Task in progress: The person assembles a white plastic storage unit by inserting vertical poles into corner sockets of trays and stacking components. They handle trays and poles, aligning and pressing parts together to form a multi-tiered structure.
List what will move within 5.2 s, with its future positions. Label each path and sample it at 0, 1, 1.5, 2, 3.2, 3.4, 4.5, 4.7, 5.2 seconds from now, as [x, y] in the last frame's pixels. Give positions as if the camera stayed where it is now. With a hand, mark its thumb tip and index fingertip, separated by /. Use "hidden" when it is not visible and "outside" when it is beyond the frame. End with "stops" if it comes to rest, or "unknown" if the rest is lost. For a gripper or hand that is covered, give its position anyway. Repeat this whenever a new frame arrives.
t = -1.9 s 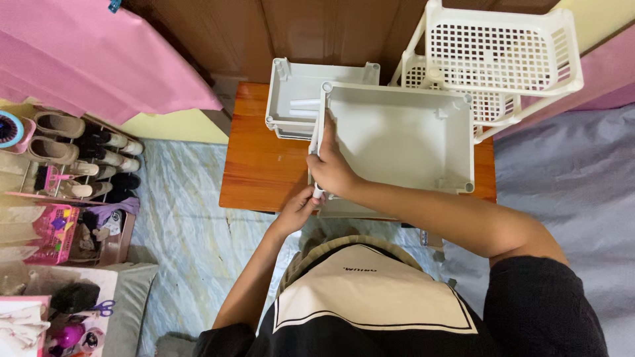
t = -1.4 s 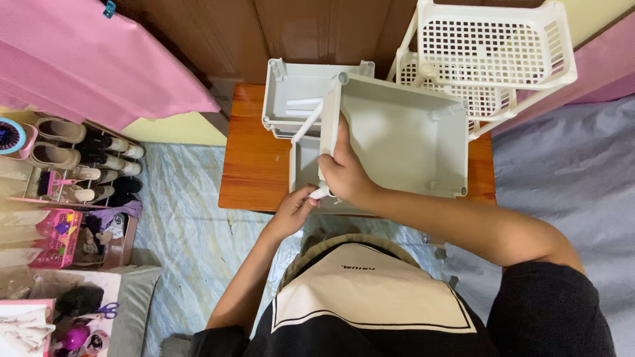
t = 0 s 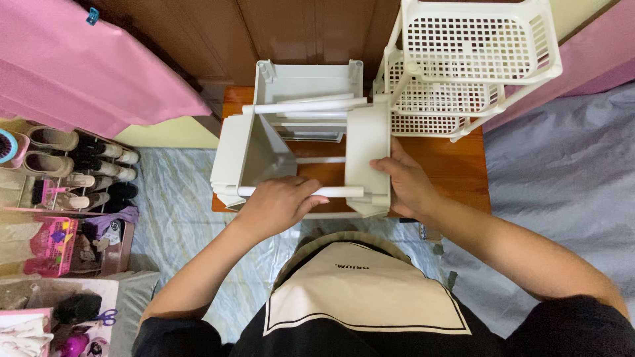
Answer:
white two-tier tray unit with poles: [303, 161] [305, 159] [311, 164] [309, 168] [321, 180] [320, 180] [320, 184] [316, 187] [317, 197]
left hand: [325, 200]/[311, 193] [337, 203]/[322, 195] [345, 204]/[330, 198] [352, 211]/[334, 205] [339, 133]/[349, 118] [338, 135]/[349, 122] [341, 143]/[355, 130] [341, 149]/[355, 136] [352, 172]/[341, 160]
right hand: [373, 163]/[370, 131] [372, 157]/[366, 134] [411, 135]/[366, 140] [400, 141]/[359, 145] [382, 139]/[373, 140] [383, 139]/[373, 139] [383, 138]/[371, 140] [418, 115]/[383, 133] [403, 114]/[380, 132]

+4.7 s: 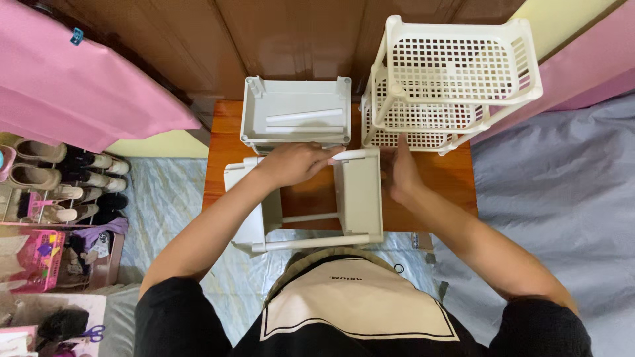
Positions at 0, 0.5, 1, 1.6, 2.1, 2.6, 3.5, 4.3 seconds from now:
white two-tier tray unit with poles: [305, 200] [306, 211] [305, 216] [302, 209] [300, 205] [300, 202] [300, 176] [296, 184]
left hand: [328, 163]/[341, 150] [339, 187]/[328, 175] [340, 193]/[326, 181] [344, 201]/[325, 189] [343, 207]/[323, 197] [344, 218]/[325, 201] [322, 200]/[312, 192] [298, 108]/[281, 107]
right hand: [404, 130]/[370, 146] [389, 128]/[368, 145] [388, 134]/[360, 149] [387, 133]/[357, 148] [368, 143]/[351, 154] [365, 147]/[355, 157] [367, 138]/[360, 128] [360, 153]/[353, 140]

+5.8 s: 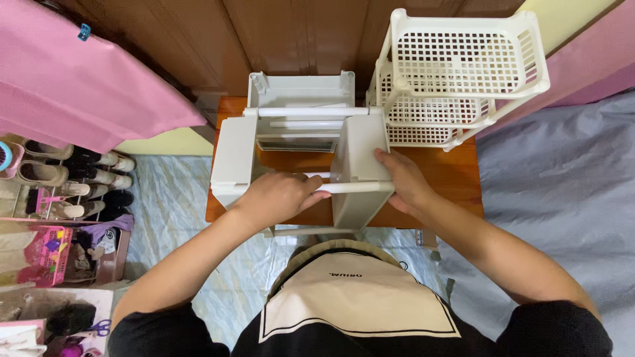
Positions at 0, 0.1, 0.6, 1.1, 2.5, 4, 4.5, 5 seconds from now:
white two-tier tray unit with poles: [303, 169] [303, 170] [304, 183] [303, 188] [303, 196] [312, 204] [312, 205] [313, 198]
left hand: [326, 198]/[313, 187] [326, 198]/[314, 186] [330, 220]/[312, 209] [333, 223]/[316, 215] [318, 158]/[312, 138] [334, 174]/[317, 162] [334, 173]/[316, 164] [317, 163]/[301, 157]
right hand: [378, 151]/[365, 154] [377, 150]/[362, 152] [399, 143]/[358, 154] [371, 160]/[354, 169] [383, 169]/[351, 180] [393, 124]/[365, 148] [390, 126]/[363, 148] [390, 139]/[404, 138]

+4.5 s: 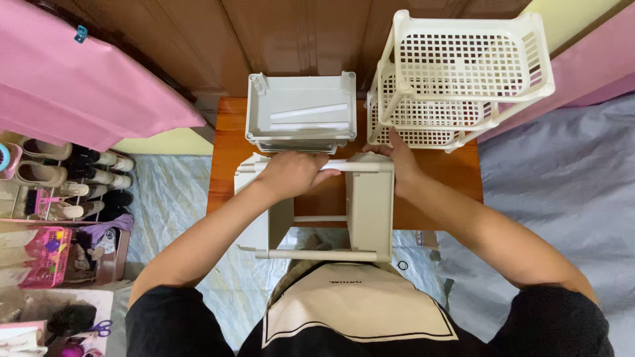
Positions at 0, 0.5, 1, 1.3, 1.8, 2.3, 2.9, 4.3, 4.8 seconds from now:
white two-tier tray unit with poles: [315, 207] [316, 200] [336, 187] [351, 179] [357, 179] [354, 177] stops
white plastic pole: [309, 126] [309, 126] [309, 126] [309, 126] [309, 126] [309, 126] [309, 126] [309, 126] [306, 80]
left hand: [336, 175]/[318, 166] [320, 165]/[303, 159] [297, 152]/[286, 156] [283, 144]/[289, 142] [301, 176]/[295, 156] [291, 177]/[291, 161] [292, 177]/[290, 164] [297, 141]/[298, 122] [298, 128]/[296, 121]
right hand: [393, 127]/[366, 149] [392, 141]/[407, 139] [405, 156]/[398, 165] [418, 160]/[422, 166] [422, 161]/[433, 169] [418, 155]/[425, 166] [415, 159]/[424, 168] [393, 139]/[393, 131] [402, 145]/[399, 138]

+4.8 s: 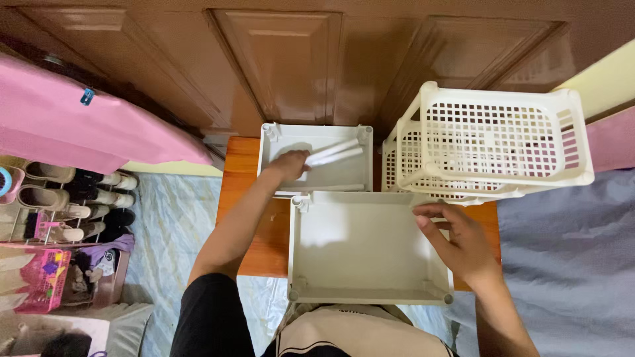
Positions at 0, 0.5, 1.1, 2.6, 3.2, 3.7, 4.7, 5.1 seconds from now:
white plastic pole: [323, 154] [292, 137] [338, 239] [246, 160] [254, 140] [247, 153] [275, 180] [272, 177]
white plastic pole: [326, 160] [297, 178] outside [517, 236] [512, 214] [508, 218] [482, 230] [492, 225]
left hand: [307, 169]/[305, 161] [283, 167]/[278, 167] [331, 272]/[338, 267] [274, 186]/[281, 187] [281, 140]/[275, 168] [278, 154]/[269, 179] [291, 217]/[288, 204] [290, 216]/[287, 195]
right hand: [420, 221]/[417, 210] [429, 230]/[420, 224] [415, 228]/[401, 207] [538, 173]/[513, 167] [521, 141]/[502, 163] [485, 144]/[477, 162] [445, 157]/[441, 188] [448, 167]/[452, 186]

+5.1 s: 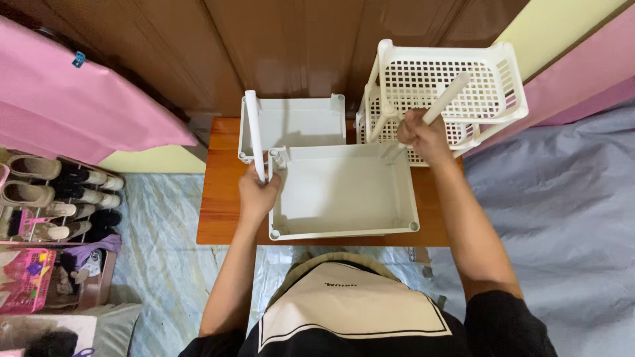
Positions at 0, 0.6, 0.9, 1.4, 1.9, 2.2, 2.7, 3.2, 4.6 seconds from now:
white plastic pole: [256, 137] [255, 133] [259, 133] [257, 134] [258, 142] [235, 134] [200, 110] [230, 119] [255, 127]
white plastic pole: [430, 116] [422, 118] [426, 126] [424, 122] [419, 126] [421, 123] [422, 122] [417, 123] [417, 124]
left hand: [275, 176]/[271, 157] [274, 172]/[269, 151] [275, 173]/[272, 152] [274, 173]/[271, 152] [275, 174]/[271, 156] [255, 152]/[241, 144] [225, 121]/[231, 120] [256, 117]/[249, 137] [273, 112]/[257, 135]
right hand: [410, 112]/[416, 132] [402, 114]/[412, 135] [402, 114]/[408, 138] [400, 119]/[407, 135] [388, 131]/[413, 143] [391, 126]/[414, 140] [391, 124]/[410, 141] stops

